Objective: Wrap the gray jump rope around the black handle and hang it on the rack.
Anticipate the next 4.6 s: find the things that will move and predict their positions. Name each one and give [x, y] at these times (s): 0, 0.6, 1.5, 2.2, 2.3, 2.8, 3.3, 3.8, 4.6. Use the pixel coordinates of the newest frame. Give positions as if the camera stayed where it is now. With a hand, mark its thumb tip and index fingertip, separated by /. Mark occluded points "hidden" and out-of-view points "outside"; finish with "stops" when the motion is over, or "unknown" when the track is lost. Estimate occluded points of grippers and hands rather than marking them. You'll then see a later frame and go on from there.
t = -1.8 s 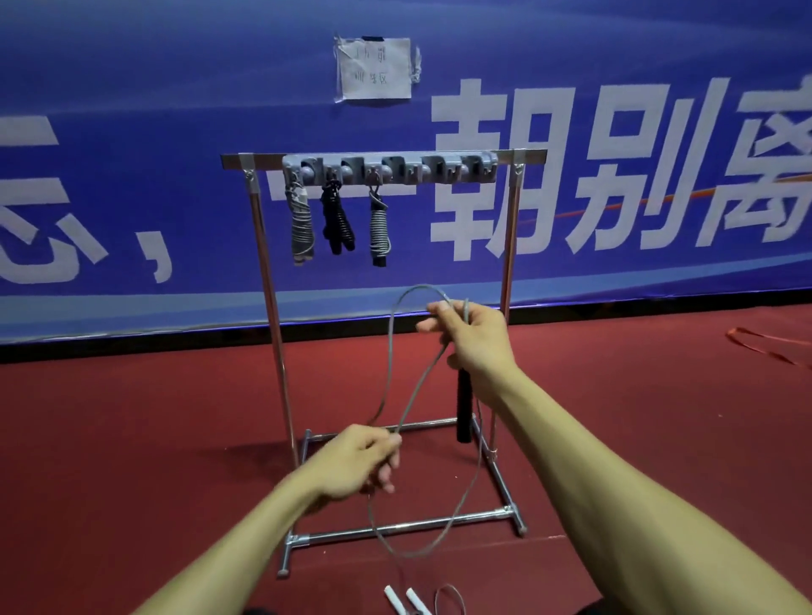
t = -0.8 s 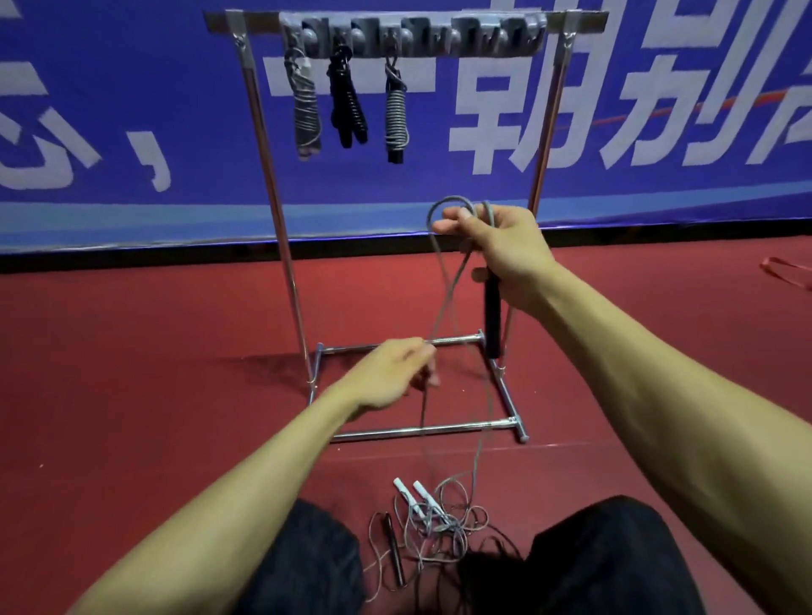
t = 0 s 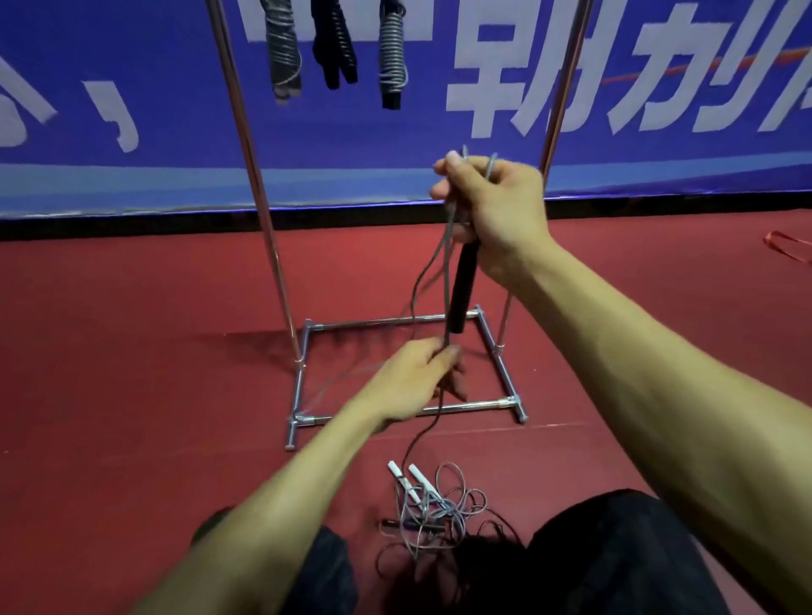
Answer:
gray jump rope with black handles: [463, 284] [427, 384] [428, 386] [434, 384] [426, 385] [436, 389] [442, 393] [407, 354] [419, 359]
left hand: [455, 351]/[454, 369] [359, 151]/[381, 174] [374, 248]/[392, 255] [391, 304]/[403, 308] [384, 304]/[398, 307] [434, 374]/[436, 381] [452, 376]/[458, 376] [406, 339]/[416, 343] [400, 334]/[398, 343]
right hand: [451, 158]/[439, 173] [402, 327]/[390, 323] [402, 351]/[392, 354] [426, 316]/[402, 327] [413, 328]/[393, 349] [446, 316]/[423, 324] [432, 324]/[409, 333] [410, 354]/[395, 348] [421, 366]/[427, 377]

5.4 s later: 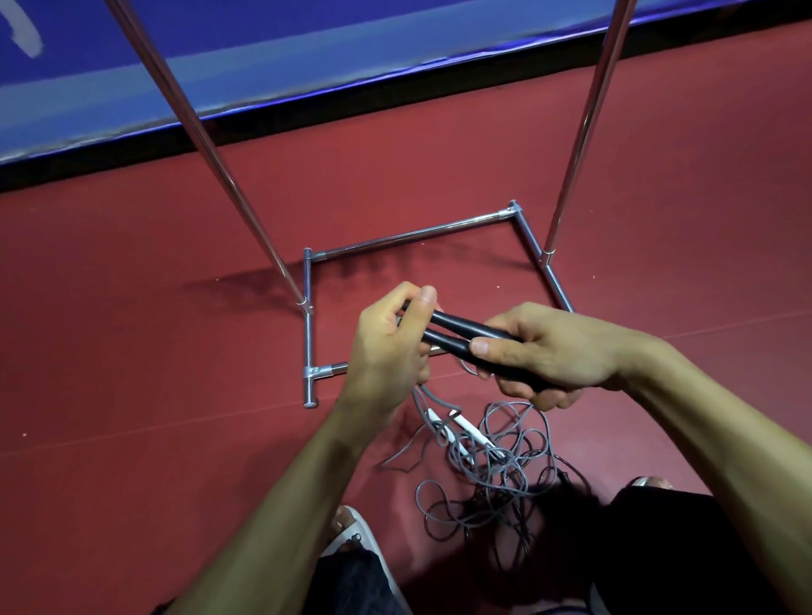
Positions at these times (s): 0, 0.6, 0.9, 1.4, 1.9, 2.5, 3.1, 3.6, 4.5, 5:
gray jump rope with black handles: [469, 341] [468, 333] [464, 330] [423, 274] [440, 290] [461, 352] [459, 353] [471, 364] [405, 292] [435, 334]
left hand: [426, 288]/[424, 324] [433, 287]/[424, 314] [414, 275]/[408, 309] [353, 254]/[357, 289] [380, 261]/[388, 291] [427, 301]/[417, 326] [427, 300]/[413, 330] [418, 295]/[413, 324] [345, 257]/[355, 288] [405, 280]/[399, 313]
right hand: [463, 341]/[490, 368] [462, 327]/[485, 358] [461, 307]/[474, 347] [383, 358]/[398, 336] [409, 346]/[416, 338] [446, 313]/[444, 302] [443, 319]/[448, 316] [433, 310]/[440, 323] [388, 336]/[435, 363] [410, 314]/[425, 314]

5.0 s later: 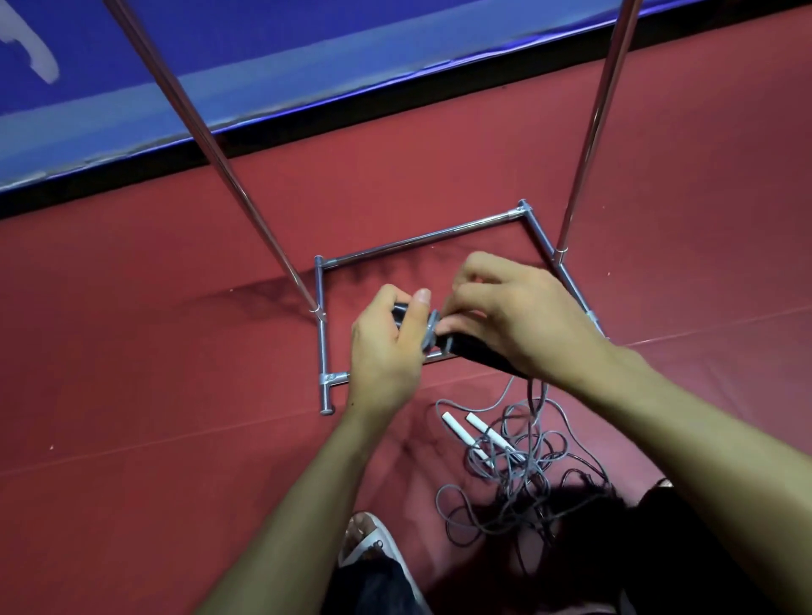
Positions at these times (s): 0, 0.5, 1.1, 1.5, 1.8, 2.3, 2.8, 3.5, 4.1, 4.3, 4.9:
gray jump rope with black handles: [454, 340] [475, 361] [478, 347] [442, 288] [396, 280] [398, 284] [411, 346] [400, 279] [396, 302] [405, 314] [415, 352]
left hand: [422, 286]/[417, 319] [430, 296]/[427, 328] [412, 282]/[423, 316] [376, 278]/[400, 293] [325, 264]/[345, 289] [331, 250]/[348, 279] [388, 299]/[375, 323] [365, 288]/[371, 288] [344, 265]/[348, 288] [363, 273]/[358, 298] [387, 296]/[370, 326]
right hand: [429, 320]/[443, 319] [470, 339]/[472, 329] [474, 302]/[464, 314] [438, 310]/[444, 336] [416, 330]/[411, 354] [423, 325]/[425, 357] [442, 350]/[446, 359] [438, 294]/[432, 309] [420, 331]/[435, 345] [439, 329]/[453, 354] [450, 374]/[455, 363]

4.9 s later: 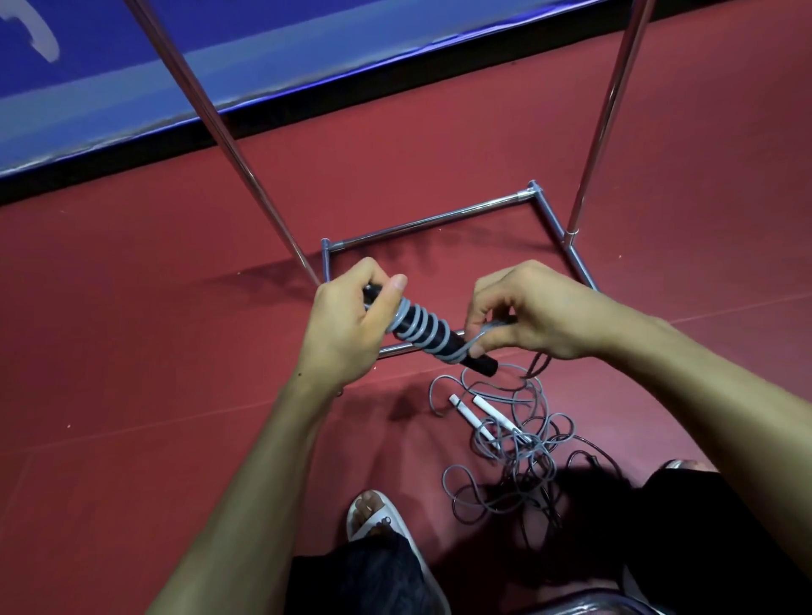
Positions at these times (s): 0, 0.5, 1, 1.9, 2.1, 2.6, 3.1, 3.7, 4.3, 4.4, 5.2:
gray jump rope with black handles: [426, 331] [429, 325] [449, 302] [388, 256] [388, 258] [384, 282] [410, 319] [416, 322] [421, 314] [421, 315] [408, 296]
left hand: [398, 274]/[381, 305] [371, 259]/[371, 289] [369, 245]/[374, 280] [316, 251]/[337, 269] [303, 237]/[327, 265] [325, 240]/[330, 267] [370, 261]/[360, 296] [357, 255]/[361, 287] [353, 249]/[363, 285] [351, 251]/[358, 285] [329, 242]/[342, 275]
right hand: [461, 353]/[466, 342] [446, 306]/[457, 317] [465, 277]/[470, 273] [440, 279]/[447, 298] [429, 287]/[410, 321] [441, 311]/[440, 332] [467, 350]/[469, 336] [458, 315]/[469, 311] [479, 290]/[469, 282] [461, 300]/[475, 284] [454, 305]/[450, 278]

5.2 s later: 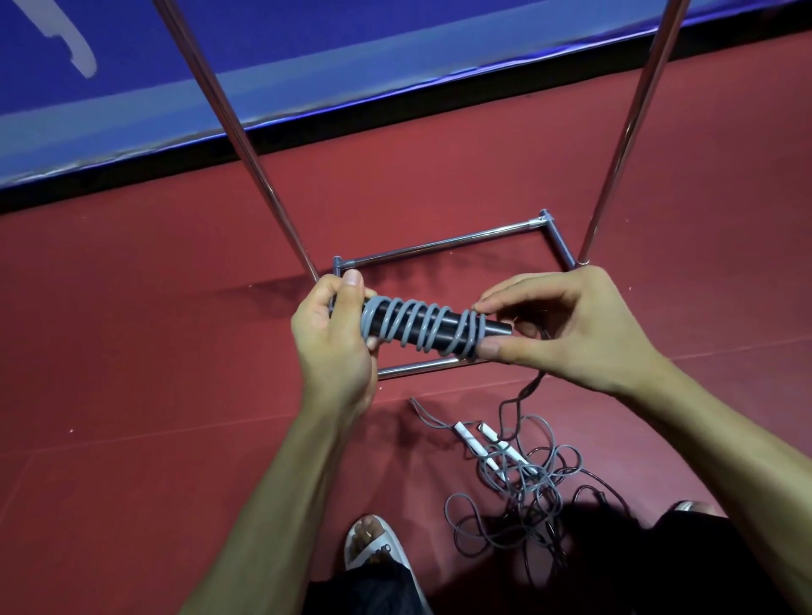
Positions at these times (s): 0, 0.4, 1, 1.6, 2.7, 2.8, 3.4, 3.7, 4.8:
gray jump rope with black handles: [429, 327] [427, 325] [430, 328] [456, 343] [409, 293] [409, 294] [413, 304] [420, 311] [421, 350]
left hand: [354, 270]/[364, 303] [361, 268]/[378, 304] [382, 269]/[391, 299] [383, 278]/[400, 311] [335, 250]/[356, 276] [340, 251]/[358, 277] [364, 255]/[366, 282] [377, 261]/[372, 285] [396, 287]/[382, 317]
right hand: [476, 341]/[471, 312] [441, 357]/[446, 309] [434, 352]/[434, 306] [467, 339]/[475, 339] [440, 333]/[423, 348] [442, 331]/[424, 347] [444, 341]/[449, 374] [459, 345]/[456, 376] [474, 325]/[473, 329]

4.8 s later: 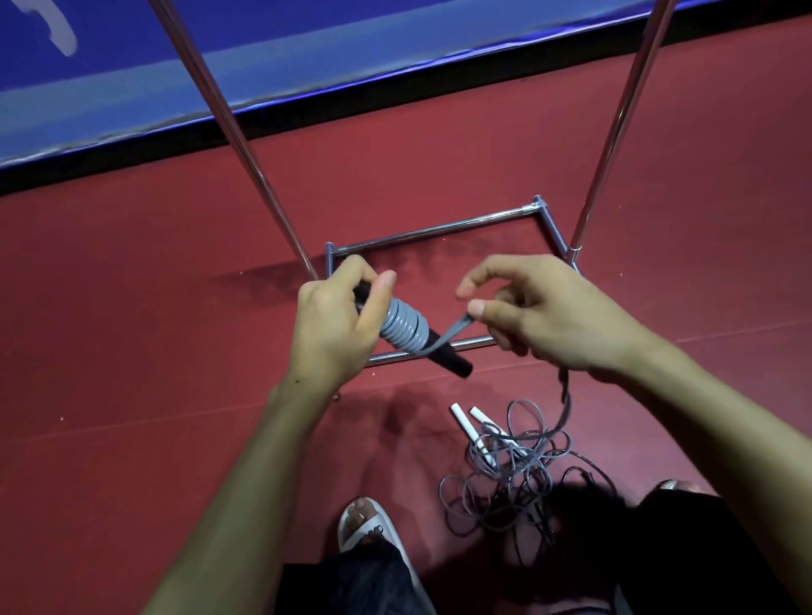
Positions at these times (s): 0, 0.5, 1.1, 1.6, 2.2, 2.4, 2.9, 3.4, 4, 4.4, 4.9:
gray jump rope with black handles: [410, 330] [412, 349] [416, 354] [412, 354] [443, 313] [436, 294] [405, 271] [409, 277] [371, 269] [367, 251] [352, 258]
left hand: [384, 267]/[370, 298] [374, 272]/[369, 306] [368, 262]/[372, 299] [365, 263]/[366, 302] [363, 256]/[375, 286] [362, 252]/[373, 278] [324, 252]/[348, 272] [323, 232]/[347, 261] [287, 228]/[314, 247] [281, 212]/[310, 234] [269, 215]/[295, 237]
right hand: [462, 305]/[461, 308] [471, 341]/[474, 328] [453, 325]/[437, 324] [434, 324]/[450, 354] [451, 332]/[446, 324] [445, 310]/[451, 299] [427, 304]/[429, 293] [438, 307]/[416, 320] [447, 307]/[432, 312] [434, 288]/[430, 310] [432, 339]/[417, 334]

